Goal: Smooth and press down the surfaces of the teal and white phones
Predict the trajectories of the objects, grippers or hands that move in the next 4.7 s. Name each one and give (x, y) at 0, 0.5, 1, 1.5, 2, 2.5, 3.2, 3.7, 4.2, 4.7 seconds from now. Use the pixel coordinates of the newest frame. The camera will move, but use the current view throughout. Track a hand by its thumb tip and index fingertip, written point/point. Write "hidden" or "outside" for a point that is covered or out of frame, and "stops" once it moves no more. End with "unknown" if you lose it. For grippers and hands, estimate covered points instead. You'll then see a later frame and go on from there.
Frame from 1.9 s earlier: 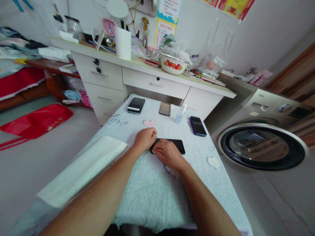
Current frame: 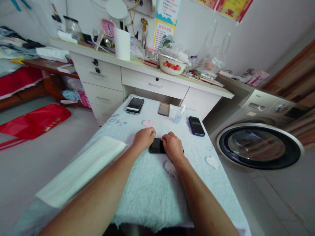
teal phone with black screen: (161, 146) (157, 147) (157, 146) (174, 145) (168, 144) (169, 143) (170, 144) (173, 144) (172, 144) (170, 144)
small orange wiping cloth: hidden hidden hidden hidden (151, 151) (156, 150) (156, 147) (156, 146) hidden hidden
left hand: (153, 134)/(155, 135) (151, 131)/(155, 133) stops
right hand: (163, 139)/(162, 140) (158, 140)/(156, 141) (158, 139)/(157, 141) (153, 141)/(150, 143) (155, 151)/(149, 154) (159, 150)/(154, 153) (155, 148)/(151, 150) (159, 146)/(156, 148) (154, 147)/(151, 149) (154, 152)/(152, 154)

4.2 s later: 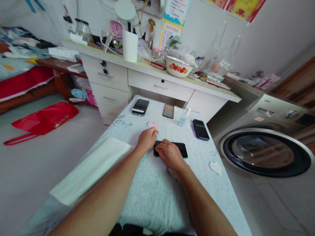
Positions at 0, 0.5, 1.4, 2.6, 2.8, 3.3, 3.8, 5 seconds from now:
left hand: (154, 133)/(159, 134) (154, 134)/(159, 134) (155, 134)/(159, 135) (164, 152)/(162, 142) (161, 161)/(164, 142) (158, 161)/(162, 141) (156, 159)/(160, 142) (164, 140)/(164, 133)
right hand: (159, 150)/(156, 152) (158, 156)/(156, 157) (162, 155)/(160, 157) (188, 156)/(185, 158) (189, 156)/(186, 158) (193, 145)/(193, 146) (190, 144)/(186, 140) (187, 147)/(187, 151)

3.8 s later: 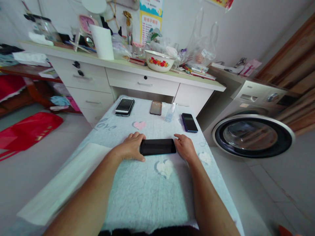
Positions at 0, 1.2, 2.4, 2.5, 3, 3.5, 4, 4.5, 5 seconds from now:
teal phone with black screen: (158, 147) (160, 142) (166, 138) (169, 136) (185, 129) (195, 127) (193, 126) (191, 124) (191, 123)
left hand: (142, 159)/(146, 141) (148, 139)/(148, 131) (159, 133)/(158, 128) (166, 141)/(163, 131) (185, 148)/(183, 133) (193, 138)/(192, 132) (192, 135)/(191, 133) (191, 132)/(189, 129) (191, 131)/(188, 128)
right hand: (177, 139)/(173, 135) (174, 142)/(174, 146) (176, 142)/(179, 145) (178, 141)/(181, 144) (195, 136)/(197, 139) (201, 132)/(203, 137) (200, 130)/(201, 134) (199, 127)/(198, 131) (200, 126)/(198, 129)

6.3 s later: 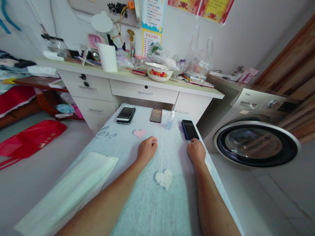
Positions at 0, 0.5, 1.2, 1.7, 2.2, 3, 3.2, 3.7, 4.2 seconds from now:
small orange wiping cloth: hidden hidden hidden (196, 148) (195, 148) (193, 149) (193, 149) (179, 149) (176, 149)
left hand: (155, 143)/(157, 142) (156, 146)/(158, 144) (188, 140)/(185, 135) (188, 139)/(186, 134) (189, 140)/(186, 136) (186, 140)/(187, 136) (179, 140)/(181, 135) (155, 135)/(157, 133) (131, 122)/(117, 118)
right hand: (193, 145)/(191, 143) (193, 144)/(193, 139) (193, 141)/(194, 137) (194, 139)/(196, 136) (192, 142)/(193, 139) (195, 139)/(199, 136) (192, 136)/(193, 137) (175, 143)/(175, 142) (173, 145)/(173, 146)

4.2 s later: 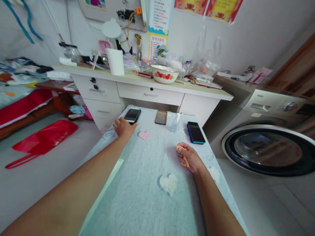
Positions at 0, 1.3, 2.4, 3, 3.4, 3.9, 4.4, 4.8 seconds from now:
white phone: (132, 115) hidden (160, 157) (161, 160) stops
right hand: (178, 148)/(179, 149) (177, 150)/(176, 148) (174, 151)/(175, 153) (171, 150)/(170, 150) (170, 147)/(168, 148) (170, 148)/(166, 149) (169, 155)/(165, 155) (168, 156)/(165, 158)

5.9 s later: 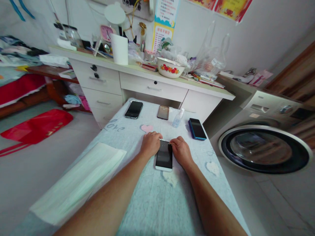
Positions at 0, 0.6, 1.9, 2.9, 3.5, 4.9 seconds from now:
right hand: (173, 143)/(169, 144) (164, 140)/(161, 141) (165, 140)/(162, 140) (170, 141)/(167, 141) (163, 140)/(159, 139) (170, 141)/(166, 142)

